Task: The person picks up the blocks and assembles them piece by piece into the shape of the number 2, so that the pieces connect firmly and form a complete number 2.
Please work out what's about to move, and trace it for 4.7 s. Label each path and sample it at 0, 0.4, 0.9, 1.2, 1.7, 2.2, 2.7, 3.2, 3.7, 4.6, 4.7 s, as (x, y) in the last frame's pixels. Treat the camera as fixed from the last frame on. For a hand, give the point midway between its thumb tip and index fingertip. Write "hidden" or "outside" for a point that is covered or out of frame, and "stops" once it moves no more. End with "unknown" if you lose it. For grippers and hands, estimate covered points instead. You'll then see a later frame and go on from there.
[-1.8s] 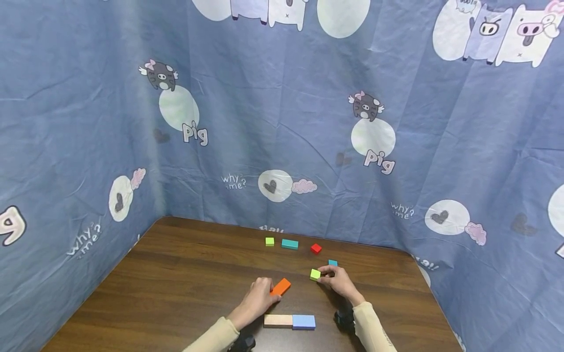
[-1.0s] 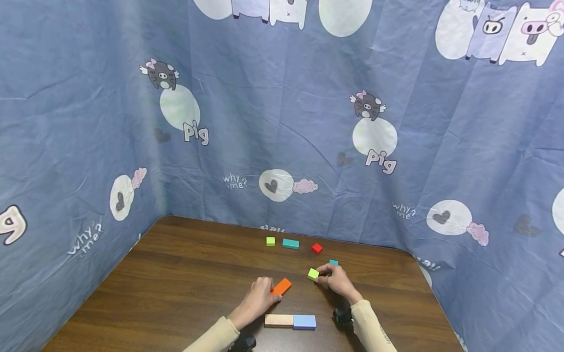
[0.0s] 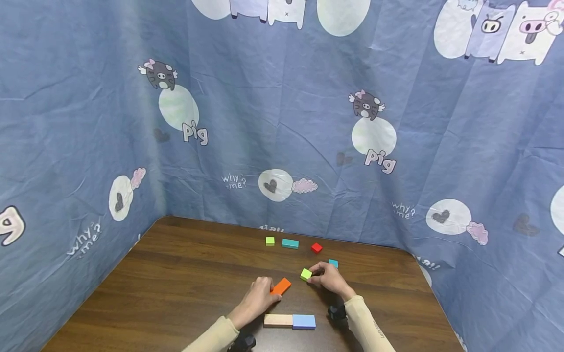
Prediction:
lime green square block: (306, 275) (302, 275) (297, 275) (296, 275) stops
right hand: (300, 275) (296, 274) (292, 275) (290, 275) (287, 277) (287, 277) (288, 275) (296, 273) (305, 270) (323, 264) (324, 263)

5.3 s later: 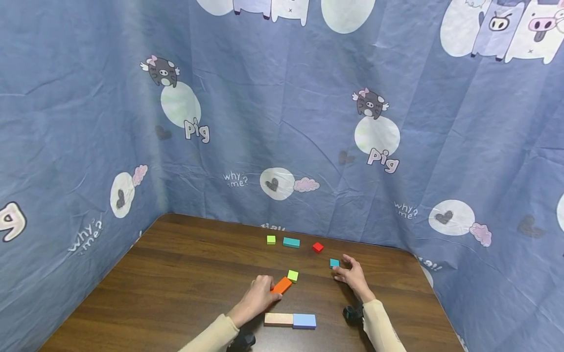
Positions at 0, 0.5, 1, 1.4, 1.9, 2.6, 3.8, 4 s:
teal blue square block: (335, 263) (335, 263) (335, 263) (333, 264) (331, 264) (330, 263) (316, 265) (315, 265)
right hand: (330, 262) (327, 262) (326, 263) (326, 263) (324, 264) (323, 263) (310, 264) (309, 263)

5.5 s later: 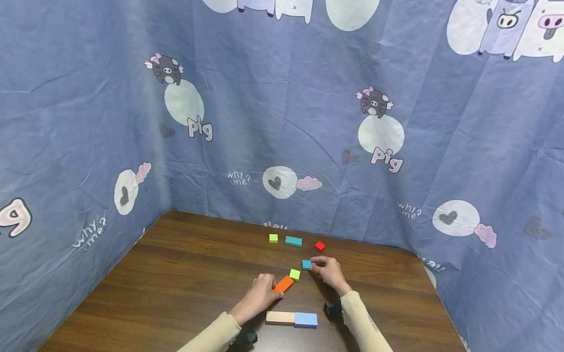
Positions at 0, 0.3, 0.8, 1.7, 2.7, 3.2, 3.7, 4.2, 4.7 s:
right hand: (302, 263) (298, 262) (295, 262) (292, 263) (292, 263) (298, 260) (311, 255) (317, 252) (316, 249)

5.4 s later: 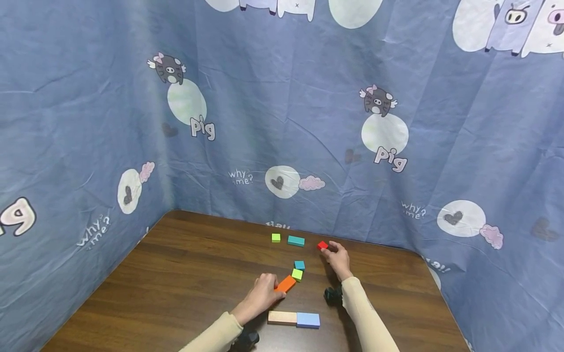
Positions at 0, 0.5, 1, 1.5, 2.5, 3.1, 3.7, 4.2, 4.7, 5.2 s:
red square block: (323, 245) (322, 246) (323, 247) (323, 248) (322, 249) (318, 250) (312, 252) (307, 254) (303, 254) (300, 255)
right hand: (318, 244) (315, 245) (316, 247) (317, 246) (316, 248) (312, 248) (305, 250) (302, 251) (298, 252) (295, 252)

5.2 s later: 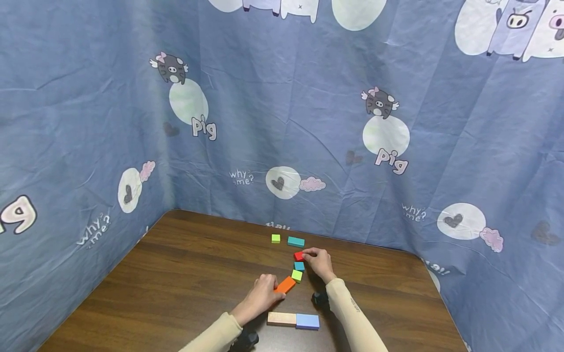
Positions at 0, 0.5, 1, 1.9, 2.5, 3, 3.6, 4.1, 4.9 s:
left hand: (273, 292) (273, 292) (273, 292) (272, 292) (274, 289) (270, 286) (263, 267) (272, 250) (281, 235)

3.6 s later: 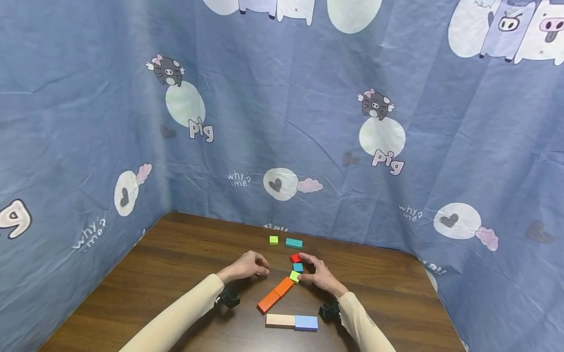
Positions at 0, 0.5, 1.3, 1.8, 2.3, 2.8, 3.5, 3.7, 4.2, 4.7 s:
teal rectangular block: (294, 242) (294, 242) (294, 242) (293, 243) (293, 243) (291, 246) (287, 248) (285, 249) (281, 251) (281, 252)
left hand: (261, 269) (270, 251) (279, 237) (281, 239) (280, 241) (279, 243) (274, 245) (272, 245) (268, 248) (268, 249)

